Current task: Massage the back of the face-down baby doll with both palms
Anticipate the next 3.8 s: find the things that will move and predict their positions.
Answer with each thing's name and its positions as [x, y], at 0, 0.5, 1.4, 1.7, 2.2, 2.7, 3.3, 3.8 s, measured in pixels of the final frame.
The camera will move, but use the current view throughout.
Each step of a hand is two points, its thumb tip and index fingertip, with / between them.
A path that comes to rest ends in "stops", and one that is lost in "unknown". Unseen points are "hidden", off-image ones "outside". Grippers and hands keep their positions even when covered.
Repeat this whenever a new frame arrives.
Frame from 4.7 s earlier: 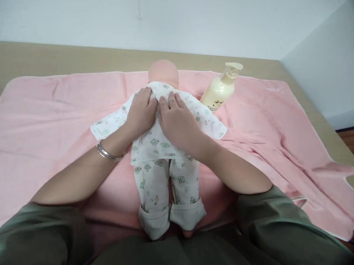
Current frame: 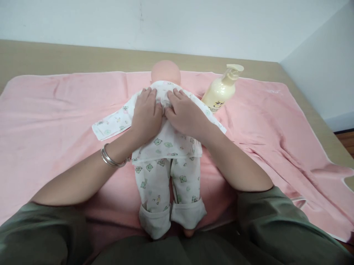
left hand: [159, 103]/[160, 90] [153, 97]/[156, 86] [157, 98]/[158, 90] [156, 99]/[156, 89] [154, 100]/[156, 90] [160, 103]/[157, 90] [154, 101]/[156, 88] [151, 82]/[158, 83]
right hand: [168, 109]/[167, 92] [162, 116]/[163, 95] [163, 110]/[158, 93] [174, 98]/[165, 79] [170, 99]/[164, 78] [170, 99]/[163, 82] [169, 103]/[161, 89] unknown

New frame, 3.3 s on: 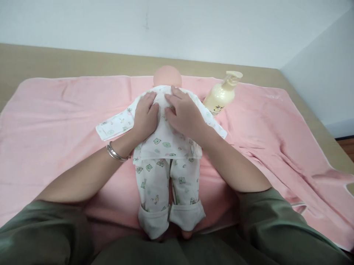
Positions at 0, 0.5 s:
left hand: [156, 104]/[158, 92] [154, 86]/[160, 87]

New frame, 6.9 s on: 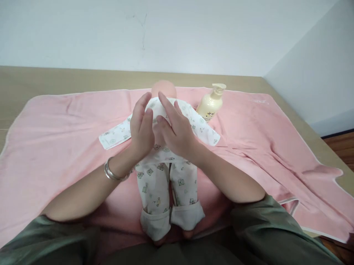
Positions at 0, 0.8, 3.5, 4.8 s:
left hand: [150, 108]/[155, 96] [151, 114]/[156, 106] [156, 115]/[155, 105] [163, 119]/[163, 105]
right hand: [161, 113]/[154, 91] [157, 127]/[154, 112] [167, 115]/[167, 101] [167, 114]/[171, 101]

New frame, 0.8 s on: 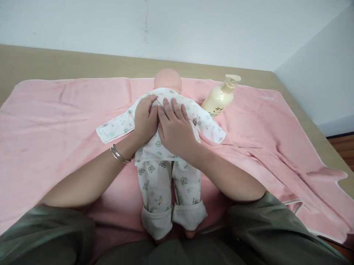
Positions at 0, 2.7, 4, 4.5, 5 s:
left hand: [153, 106]/[159, 98] [159, 108]/[158, 96] [167, 112]/[167, 97] [170, 116]/[169, 100] [165, 105]/[163, 96]
right hand: [161, 121]/[157, 104] [171, 109]/[171, 93] [172, 107]/[175, 93] [175, 100]/[177, 91] [170, 106]/[169, 104]

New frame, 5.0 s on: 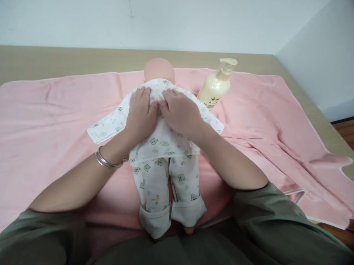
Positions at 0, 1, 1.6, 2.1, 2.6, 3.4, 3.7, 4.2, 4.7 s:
right hand: [162, 100]/[163, 98] [165, 98]/[169, 84] [164, 103]/[169, 88] [165, 97]/[169, 81] [161, 103]/[163, 87] [159, 102]/[162, 85] [161, 102]/[163, 85] [161, 105]/[158, 90] [160, 103]/[156, 87]

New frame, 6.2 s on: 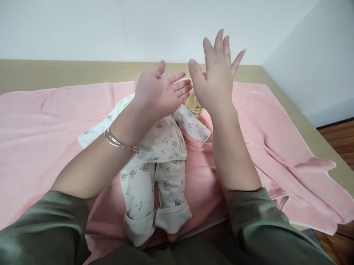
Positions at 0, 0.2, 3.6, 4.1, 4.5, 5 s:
left hand: [160, 62]/[192, 72] [166, 57]/[193, 77] unknown
right hand: [193, 62]/[196, 42] [186, 65]/[183, 72] unknown

